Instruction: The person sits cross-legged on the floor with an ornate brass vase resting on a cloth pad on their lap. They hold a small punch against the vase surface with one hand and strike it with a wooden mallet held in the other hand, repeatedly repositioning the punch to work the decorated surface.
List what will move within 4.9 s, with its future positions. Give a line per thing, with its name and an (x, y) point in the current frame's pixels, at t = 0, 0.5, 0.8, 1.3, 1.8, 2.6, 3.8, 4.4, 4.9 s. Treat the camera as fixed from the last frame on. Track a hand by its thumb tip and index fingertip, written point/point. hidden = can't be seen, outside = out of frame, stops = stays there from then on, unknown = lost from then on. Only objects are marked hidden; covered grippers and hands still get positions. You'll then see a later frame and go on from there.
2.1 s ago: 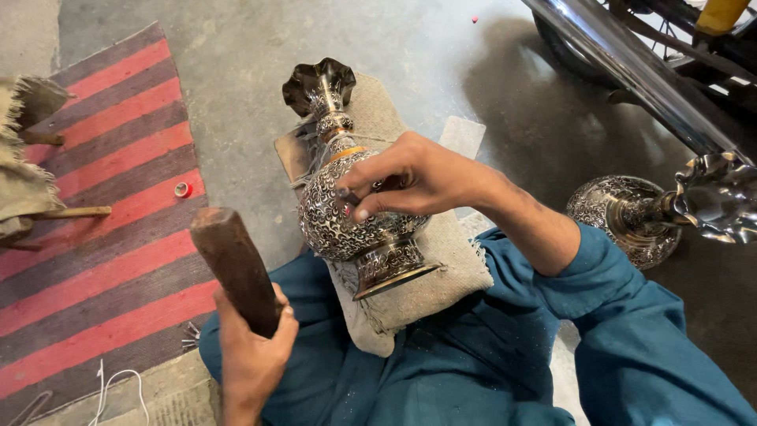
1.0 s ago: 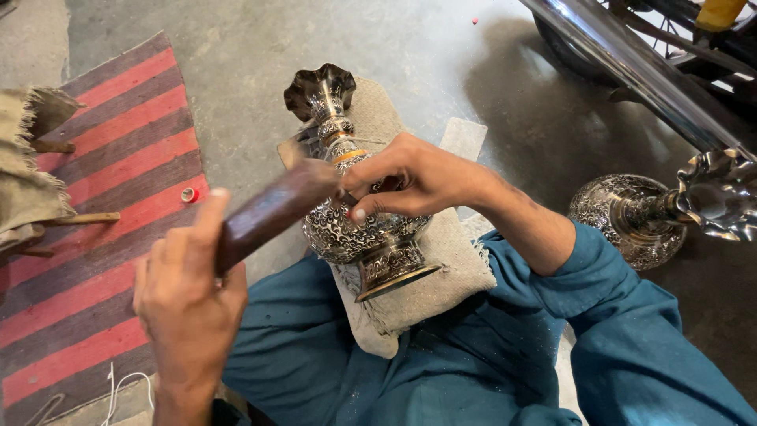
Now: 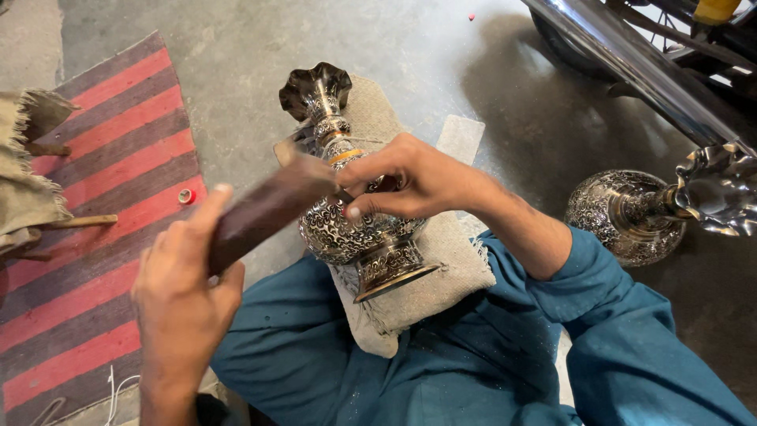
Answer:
dark wooden mallet: (242, 227) (178, 229) (207, 229) (233, 229) (237, 225) (257, 301) (250, 259) (255, 326) (248, 318)
small metal punch: (344, 195) (328, 193) (338, 191) (328, 189) (332, 186) (327, 217) (330, 222) (357, 274) (348, 253)
left hand: (232, 262)/(217, 197) (217, 242)/(134, 193) (225, 255)/(185, 204) (233, 262)/(219, 191) (227, 257)/(217, 194) (305, 319)/(273, 306) (247, 298)/(221, 238) (293, 347)/(260, 333) (294, 327)/(253, 316)
right hand: (351, 221)/(328, 193) (336, 215)/(315, 190) (343, 215)/(323, 187) (339, 214)/(317, 191) (345, 211)/(323, 186) (340, 237)/(318, 215) (347, 246)/(328, 231) (373, 285)/(344, 260) (361, 277)/(331, 256)

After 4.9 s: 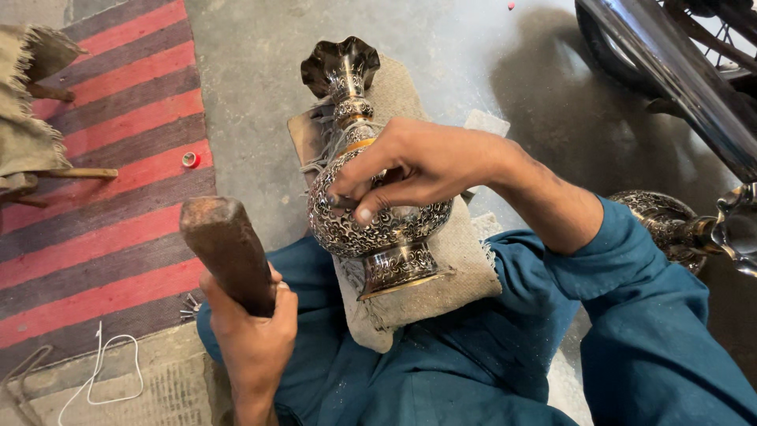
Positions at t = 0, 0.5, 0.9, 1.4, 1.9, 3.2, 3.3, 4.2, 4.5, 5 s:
dark wooden mallet: (234, 263) (194, 271) (251, 271) (245, 241) (233, 201) (230, 174) (221, 162) (201, 156) (244, 169) (198, 158)
small metal punch: (344, 201) (377, 160) (402, 129) (361, 163) (329, 155) stops
left hand: (282, 279)/(240, 261) (235, 283)/(183, 260) (290, 298)/(263, 278) (287, 264)/(265, 248) (246, 237)/(218, 189) (221, 203)/(210, 136) (227, 200)/(198, 131) (230, 194)/(189, 135) (228, 194)/(221, 141) (226, 200)/(190, 148)
right hand: (356, 228)/(327, 203) (345, 163)/(324, 159) (398, 155)/(392, 128) (353, 175)/(350, 157) (330, 174)/(321, 147) (327, 184)/(311, 151) (332, 184)/(317, 153) (329, 188)/(315, 157) (331, 186)/(314, 158) (330, 184)/(316, 148)

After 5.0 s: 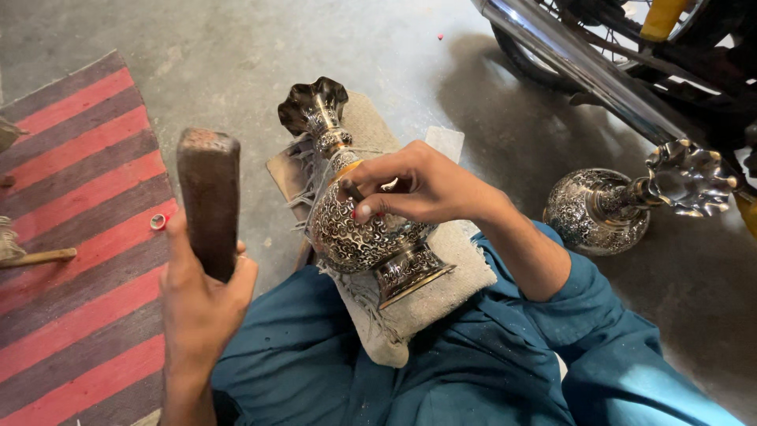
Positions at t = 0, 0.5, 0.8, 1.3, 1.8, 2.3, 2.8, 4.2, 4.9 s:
dark wooden mallet: (212, 217) (257, 226) (250, 230) (274, 293) (252, 262) (242, 236) (220, 231) (248, 302) (239, 248)
small metal punch: (354, 193) (354, 197) (352, 191) (383, 191) (352, 207) (348, 207) (362, 191) (373, 167) (336, 195)
left hand: (245, 255)/(203, 208) (242, 255)/(237, 188) (239, 264)/(230, 202) (330, 291)/(306, 273) (285, 293)/(253, 265) (252, 274)/(215, 205) (238, 267)/(196, 206) (311, 299)/(278, 280) (272, 287)/(240, 257)
right hand: (362, 217)/(341, 185) (360, 218)/(338, 189) (366, 203)/(348, 184) (378, 214)/(366, 188) (356, 227)/(338, 204) (357, 225)/(337, 202) (364, 211)/(351, 194) (375, 188)/(361, 171) (346, 215)/(327, 185)

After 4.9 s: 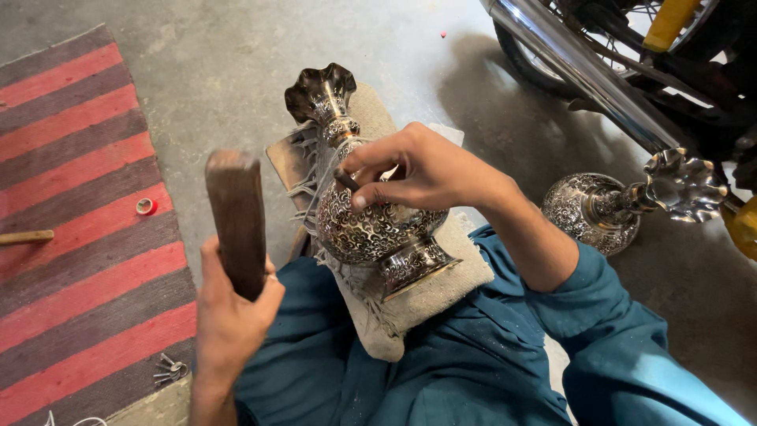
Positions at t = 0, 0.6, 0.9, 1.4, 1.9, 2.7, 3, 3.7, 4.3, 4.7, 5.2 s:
dark wooden mallet: (240, 233) (245, 192) (254, 193) (209, 167) (215, 174) (255, 189) (245, 187) (264, 190) (238, 186) (224, 194) (226, 209)
small metal punch: (348, 181) (350, 180) (351, 179) (352, 177) (354, 176) (353, 173) (352, 174) (352, 174) (349, 170) (348, 175) (356, 140)
left hand: (273, 274)/(240, 242) (255, 242)/(228, 173) (259, 236)/(231, 158) (254, 224)/(224, 156) (257, 229)/(229, 161) (254, 227)/(222, 160) (261, 234)/(241, 167) (252, 229)/(229, 163) (248, 228)/(214, 166) (248, 231)/(211, 177) (231, 250)/(201, 194)
right hand: (358, 202)/(339, 170) (357, 201)/(344, 176) (358, 200)/(345, 174) (362, 198)/(345, 172) (366, 193)/(346, 172) (364, 197)/(352, 182) (365, 193)/(346, 172) (367, 191)/(340, 166) (363, 186)/(337, 167) (361, 194)/(336, 172) (374, 157)/(355, 144)

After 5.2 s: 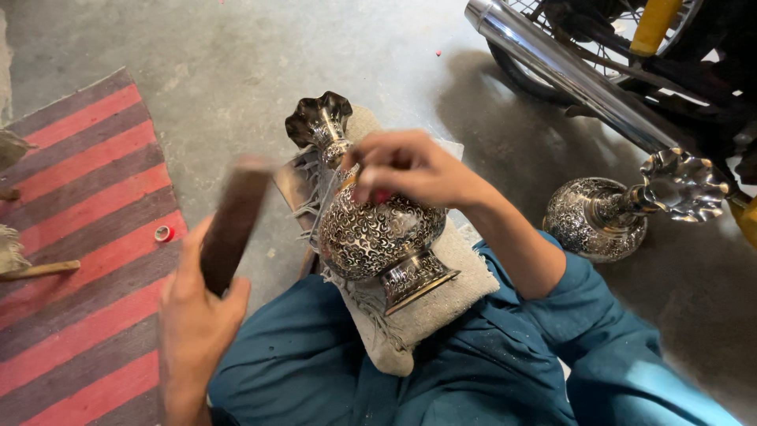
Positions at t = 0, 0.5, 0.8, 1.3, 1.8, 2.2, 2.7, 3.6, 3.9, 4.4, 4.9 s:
dark wooden mallet: (231, 234) (353, 330) (353, 316) (353, 316) (353, 316) (291, 321) (199, 237) (197, 206) (198, 233) (201, 233) (200, 217)
small metal punch: (350, 163) (482, 193) (486, 200) (504, 207) (377, 204) (365, 205) (363, 202) (362, 201) (362, 202) (362, 201) (363, 195)
left hand: (237, 273)/(208, 222) (358, 361)/(338, 320) (434, 313)/(440, 284) (440, 289)/(448, 268) (343, 334)/(330, 315) (338, 357)/(322, 337) (244, 264)/(227, 203) (243, 242)/(227, 163) (238, 232)/(237, 171) (235, 234)/(244, 177) (254, 251)/(238, 178)
right hand: (367, 178)/(350, 166) (482, 196)/(478, 182) (480, 205)/(482, 187) (493, 215)/(493, 201) (374, 221)/(364, 201) (362, 223)/(354, 198) (359, 221)/(356, 197) (360, 222)/(355, 195) (358, 222)/(356, 199) (358, 220)/(353, 196) (357, 217)/(355, 190)

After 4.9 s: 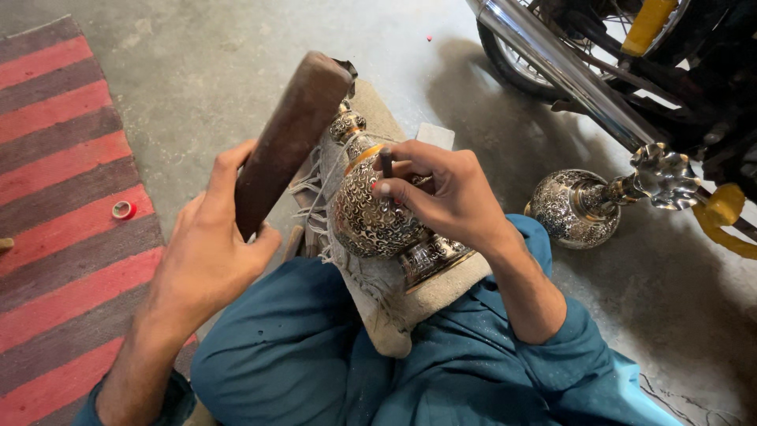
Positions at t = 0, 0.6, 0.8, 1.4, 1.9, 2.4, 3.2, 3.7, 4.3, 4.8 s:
dark wooden mallet: (279, 154) (281, 160) (269, 119) (263, 156) (261, 163) (280, 150) (276, 155) (276, 156) (282, 158) (280, 148)
left hand: (266, 222)/(253, 137) (250, 197)/(273, 122) (260, 201)/(263, 114) (247, 185)/(258, 107) (241, 197)/(249, 124) (264, 216)/(254, 129) (252, 177)/(267, 101) (260, 192)/(271, 113) (259, 188)/(273, 108) (257, 188)/(271, 106)

